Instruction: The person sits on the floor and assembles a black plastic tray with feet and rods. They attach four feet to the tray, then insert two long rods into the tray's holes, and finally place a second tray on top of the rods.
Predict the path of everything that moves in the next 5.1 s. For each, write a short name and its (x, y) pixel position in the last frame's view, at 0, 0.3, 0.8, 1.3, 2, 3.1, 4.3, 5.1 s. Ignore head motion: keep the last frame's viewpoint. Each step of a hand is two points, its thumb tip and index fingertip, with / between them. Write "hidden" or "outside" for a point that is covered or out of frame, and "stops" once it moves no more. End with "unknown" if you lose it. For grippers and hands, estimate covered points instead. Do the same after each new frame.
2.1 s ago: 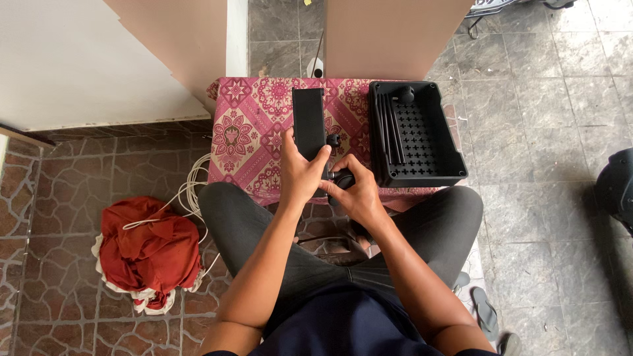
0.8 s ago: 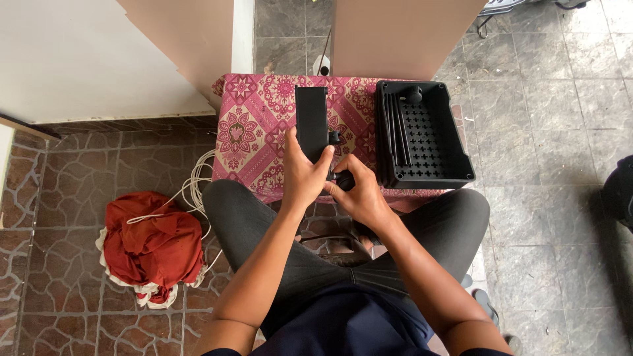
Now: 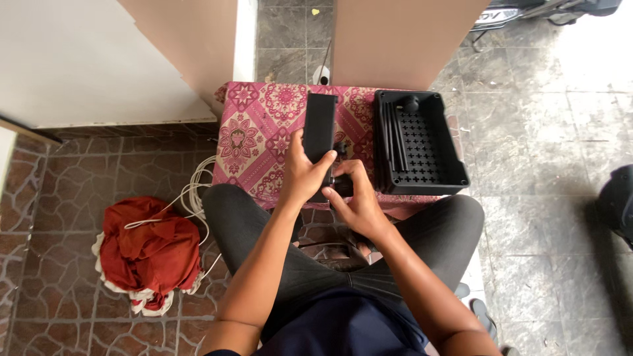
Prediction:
black caster wheel: (341, 185) (339, 165) (342, 174) (342, 170) (342, 169) (343, 181) (341, 175) (344, 196)
left hand: (333, 151)/(312, 130) (322, 144)/(299, 127) (324, 146)/(301, 128) (327, 148)/(303, 126) (324, 147)/(299, 128) (325, 149)/(300, 130) (327, 153)/(299, 133) (323, 155)/(303, 139)
right hand: (326, 191)/(338, 171) (380, 178)/(362, 167) (343, 188)/(348, 159) (344, 176)/(348, 153) (370, 168)/(364, 153) (352, 182)/(350, 164) (349, 176)/(346, 164) (338, 203)/(337, 183)

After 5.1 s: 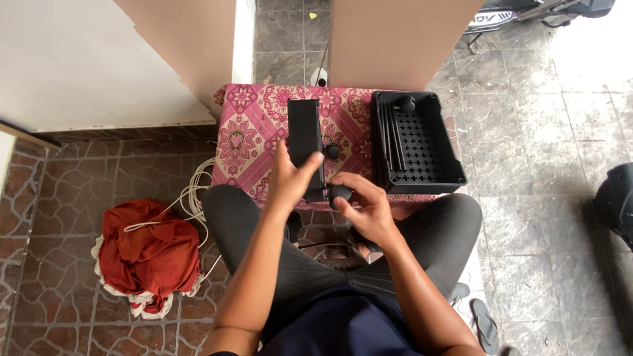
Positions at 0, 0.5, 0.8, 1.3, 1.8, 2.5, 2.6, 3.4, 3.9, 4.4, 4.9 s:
black perforated plastic tray: (306, 147) (307, 158) (306, 153) (313, 130) (327, 128) (311, 127) (310, 129) (305, 120) (307, 123) (308, 128) (308, 128)
black caster wheel: (340, 195) (343, 203) (338, 189) (341, 156) (358, 149) (337, 160) (336, 161) (332, 151) stops
left hand: (320, 156)/(300, 140) (317, 133)/(307, 125) (312, 136)/(304, 121) (323, 105)/(318, 91) (320, 137)/(311, 104) (299, 139)/(298, 111) (296, 145)/(297, 120) (293, 125)/(293, 110) (307, 129)/(295, 108) (348, 199)/(349, 186) (398, 162)/(400, 149)
right hand: (334, 201)/(333, 182) (340, 207)/(335, 189) (333, 201)/(339, 174) (326, 180)/(350, 140) (333, 199)/(338, 181) (328, 159)/(328, 137) (327, 163)/(327, 142) (324, 167)/(325, 151) (325, 185)/(331, 170) (343, 191)/(342, 177) (406, 157)/(411, 144)

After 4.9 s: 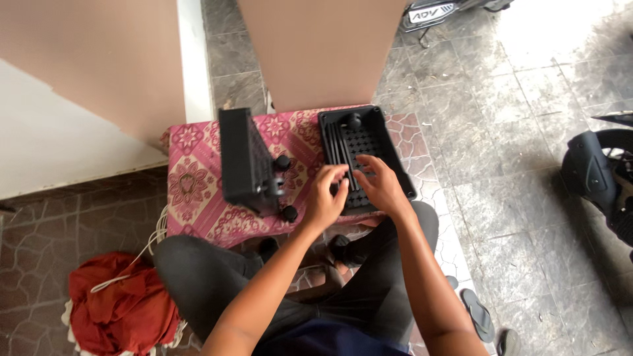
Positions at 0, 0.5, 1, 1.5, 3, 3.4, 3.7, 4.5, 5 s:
black perforated plastic tray: (247, 163) (247, 163) (247, 163) (247, 163) (257, 222) (256, 232) (247, 243) (245, 262) (246, 263)
black caster wheel: (273, 187) (273, 187) (273, 187) (273, 187) (292, 263) (288, 274) (286, 281) (285, 300) (285, 302)
black caster wheel: (354, 122) (350, 126) (350, 126) (358, 140) (304, 257) (305, 263) (297, 260) (266, 218) (267, 220)
left hand: (346, 182)/(345, 168) (352, 126)/(342, 117) (352, 128)/(342, 123) (355, 143)/(348, 132) (257, 241)/(255, 225) (265, 216)/(222, 184) (260, 225)/(232, 191) (257, 240)/(239, 208) (259, 239)/(245, 208)
right hand: (355, 174)/(359, 159) (353, 134)/(353, 114) (352, 130)/(352, 115) (359, 151)/(363, 135) (288, 260)/(294, 251) (287, 270)/(292, 260) (285, 268)/(285, 257) (262, 220)/(261, 207) (257, 224)/(263, 209)

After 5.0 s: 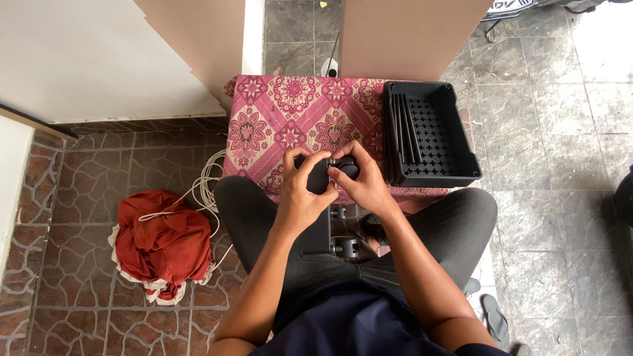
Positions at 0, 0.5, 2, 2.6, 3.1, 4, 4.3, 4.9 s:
left hand: (332, 185)/(327, 153) (334, 190)/(326, 154) (341, 193)/(331, 160) (340, 195)/(331, 161) (341, 197)/(328, 161) (340, 187)/(326, 156) (340, 189)/(330, 159) (321, 166)/(318, 167)
right hand: (331, 172)/(337, 160) (319, 177)/(336, 160) (321, 178)/(340, 165) (320, 176)/(337, 164) (321, 183)/(338, 162) (334, 177)/(341, 161) (334, 178)/(339, 163) (330, 188)/(337, 173)

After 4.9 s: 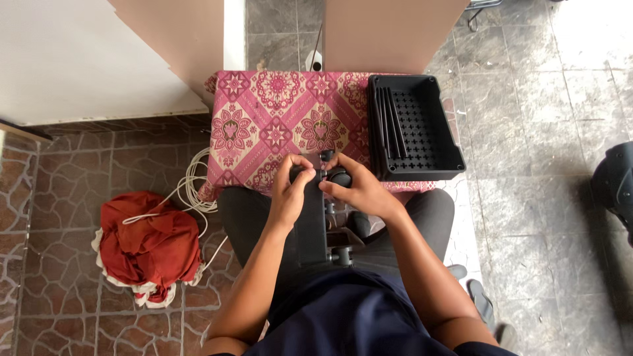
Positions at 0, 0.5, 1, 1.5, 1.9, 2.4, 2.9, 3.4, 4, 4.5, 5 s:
black perforated plastic tray: (311, 212) (308, 216) (309, 217) (316, 201) (311, 185) (308, 184) (307, 183) (303, 183) (304, 183) (306, 186) (313, 185)
black caster wheel: (342, 256) (342, 264) (343, 269) (344, 257) (342, 236) (340, 234) (339, 233) (334, 237) (336, 239) (338, 242) (324, 252)
black caster wheel: (339, 178) (336, 186) (340, 194) (349, 188) (343, 172) (338, 176) (336, 174) (330, 168) (332, 175) (335, 189) (344, 208)
left hand: (310, 168)/(308, 169) (312, 173)/(302, 176) (317, 185)/(304, 185) (329, 179)/(310, 186) (321, 168)/(304, 179) (314, 164)/(299, 175) (313, 163)/(298, 174) (308, 164)/(291, 175) (309, 167)/(293, 177) (296, 164)/(278, 151) (321, 189)/(301, 158)
right hand: (321, 190)/(327, 174) (313, 198)/(326, 175) (315, 211)/(326, 190) (339, 193)/(341, 175) (394, 187)/(375, 165) (341, 183)/(343, 156) (352, 177)/(347, 153) (340, 179)/(340, 156) (360, 158)/(350, 147) (330, 197)/(328, 176) (338, 198)/(331, 175)

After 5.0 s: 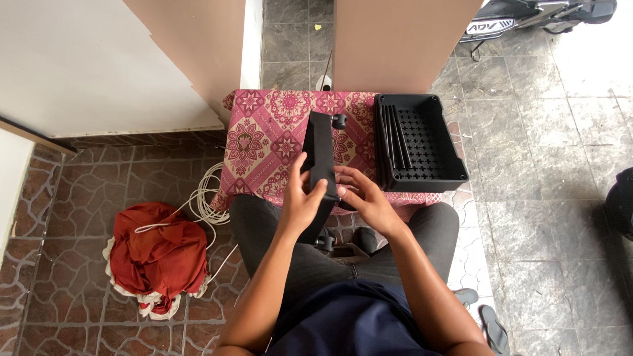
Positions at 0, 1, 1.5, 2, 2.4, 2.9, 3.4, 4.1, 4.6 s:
black perforated plastic tray: (316, 178) (324, 159) (325, 140) (328, 137) (326, 137) (326, 137) (325, 139) (326, 134) (324, 140)
left hand: (324, 182)/(306, 154) (300, 189)/(291, 183) (300, 166)/(298, 170) (303, 173)/(299, 185) (302, 172)/(301, 183) (272, 163)/(245, 157) (256, 175)/(223, 169) (266, 177)/(250, 154) (268, 181)/(250, 156)
right hand: (340, 190)/(334, 170) (353, 181)/(359, 161) (353, 175)/(362, 164) (354, 176)/(359, 168) (352, 176)/(356, 170) (354, 179)/(354, 179) (352, 180)/(352, 182) (353, 177)/(355, 171) (351, 178)/(353, 174)

